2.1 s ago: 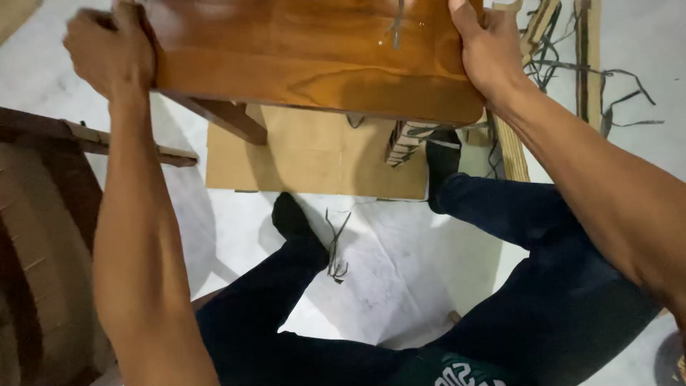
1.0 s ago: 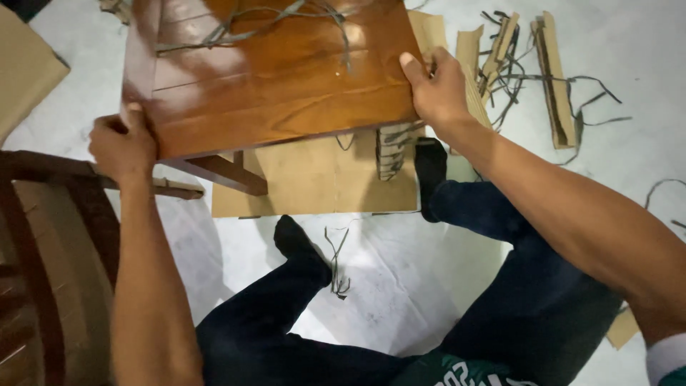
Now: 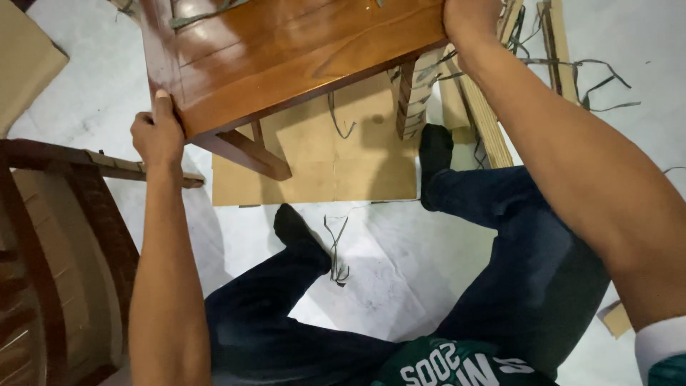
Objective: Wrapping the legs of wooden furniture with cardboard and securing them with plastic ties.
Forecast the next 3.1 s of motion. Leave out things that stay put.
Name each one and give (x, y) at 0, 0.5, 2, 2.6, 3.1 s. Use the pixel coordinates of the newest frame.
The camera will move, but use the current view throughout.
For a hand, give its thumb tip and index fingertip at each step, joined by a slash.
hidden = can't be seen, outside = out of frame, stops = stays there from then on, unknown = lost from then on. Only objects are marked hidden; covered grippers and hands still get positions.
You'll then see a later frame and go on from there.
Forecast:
glossy wooden table: (289, 48) (282, 41) (268, 42) (324, 46) (324, 46)
folded cardboard strip: hidden hidden (372, 60) (227, 184) (232, 167)
left hand: (166, 92)/(166, 118) (167, 99)/(172, 129) (113, 106)/(143, 72) (213, 144)/(204, 148) (209, 172)/(206, 162)
right hand: (436, 16)/(443, 16) (456, 23)/(463, 27) (416, 115)/(421, 95) (276, 188)/(273, 180) (255, 166)/(251, 150)

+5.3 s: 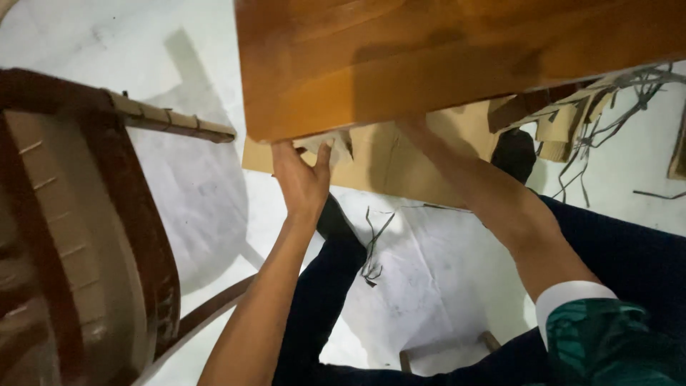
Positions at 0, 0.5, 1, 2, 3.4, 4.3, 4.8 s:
folded cardboard strip: (330, 145) (319, 151) (329, 140) (322, 140) (304, 175) (281, 183) (288, 197)
grey plastic tie: hidden (214, 70) (231, 85) (257, 145) (286, 175) (261, 179) (272, 187)
left hand: (326, 145)/(292, 124) (320, 166)/(268, 130) (270, 132)/(278, 126) (261, 129)/(269, 138) (293, 147)/(291, 151) (288, 200)/(286, 203) (267, 192)/(265, 192)
right hand: (373, 105)/(369, 103) (339, 139)/(326, 120) (348, 104)/(351, 99) (342, 94)/(346, 92) (308, 205)/(320, 193) (276, 186)/(264, 185) (283, 186)/(277, 189)

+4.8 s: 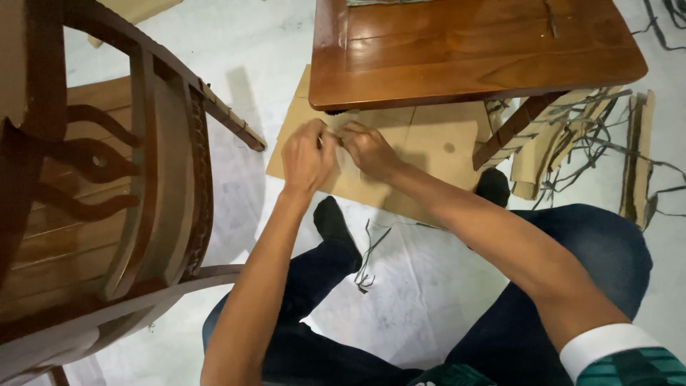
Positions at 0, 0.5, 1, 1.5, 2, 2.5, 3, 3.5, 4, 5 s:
folded cardboard strip: (341, 148) (343, 148) (345, 157) (361, 120) stops
grey plastic tie: (333, 136) (334, 133) (343, 140) (345, 135) (344, 129) (345, 126) (345, 125) (343, 131) stops
left hand: (332, 135)/(327, 139) (335, 139)/(331, 134) (341, 136)/(343, 141) (333, 138)/(332, 141) (325, 126)/(321, 131) (327, 125)/(319, 126) (336, 130)/(332, 124) (336, 135)/(337, 134) (340, 139)/(342, 138) (337, 135)/(339, 131)
right hand: (340, 138)/(335, 140) (342, 139)/(343, 140) (346, 138)/(348, 145) (363, 145)/(366, 147) (355, 137)/(355, 133) (358, 131)/(353, 135) (359, 133)/(352, 138) (347, 140)/(340, 147) (345, 144)/(344, 147) (348, 138)/(344, 137)

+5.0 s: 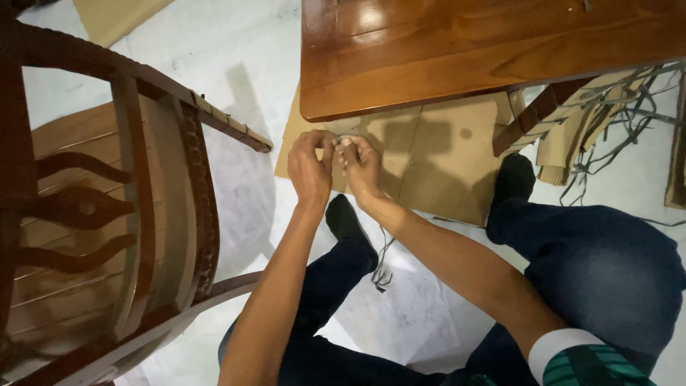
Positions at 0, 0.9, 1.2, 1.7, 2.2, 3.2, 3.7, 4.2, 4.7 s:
left hand: (330, 144)/(332, 140) (332, 146)/(330, 143) (329, 147)/(327, 143) (328, 146)/(328, 143) (322, 145)/(321, 140) (297, 143)/(292, 129) (293, 143)/(286, 127) (267, 124)/(258, 108) (271, 172)/(272, 162)
right hand: (346, 142)/(342, 140) (349, 146)/(346, 142) (344, 146)/(344, 141) (344, 142)/(352, 137) (346, 146)/(354, 138) outside outside outside (431, 114)/(435, 117)

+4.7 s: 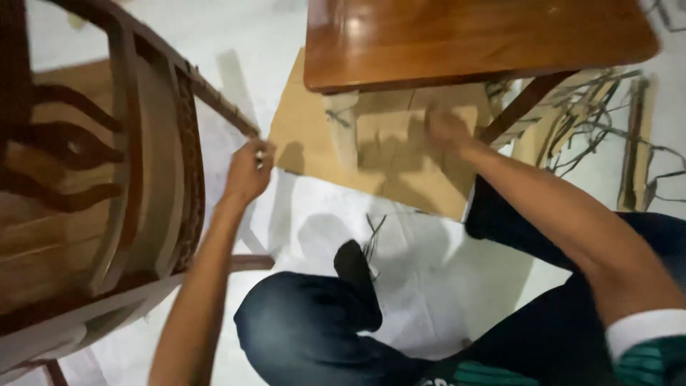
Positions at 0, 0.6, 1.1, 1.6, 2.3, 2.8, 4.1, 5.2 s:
folded cardboard strip: (343, 129) (347, 140) (345, 147) (345, 151) (340, 137) stops
grey plastic tie: (413, 99) (369, 165) (372, 170) (380, 171) (314, 134) (355, 149) (333, 153) (341, 158)
left hand: (271, 162)/(273, 152) (354, 167)/(334, 144) (353, 173)/(332, 154) (355, 177)/(332, 154) (312, 138)/(311, 143) (336, 158)/(336, 158) (341, 170)/(341, 174) (335, 154)/(333, 163)
right hand: (427, 123)/(430, 127) (363, 136)/(366, 139) (360, 140)/(366, 142) (370, 145)/(364, 143) (360, 131)/(364, 134) (365, 148)/(366, 149) (343, 150)/(339, 147) (341, 158)/(348, 159)

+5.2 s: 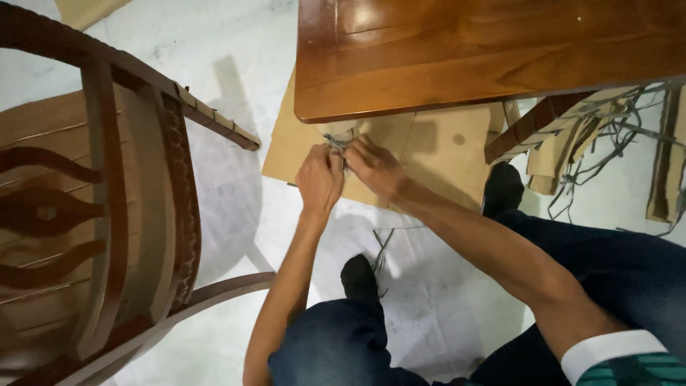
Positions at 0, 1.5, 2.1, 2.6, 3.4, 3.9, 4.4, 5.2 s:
left hand: (335, 153)/(334, 162) (315, 146)/(318, 157) (326, 146)/(320, 152) (330, 152)/(333, 152) (331, 154)/(331, 155) (330, 155)/(327, 151) (333, 153)/(330, 149) (323, 149)/(323, 150)
right hand: (342, 157)/(349, 159) (350, 148)/(350, 150) (351, 150)/(347, 155) (348, 155)/(341, 160) (334, 160)/(335, 165) (342, 159)/(337, 153) (342, 151)/(339, 155) (353, 151)/(345, 153)

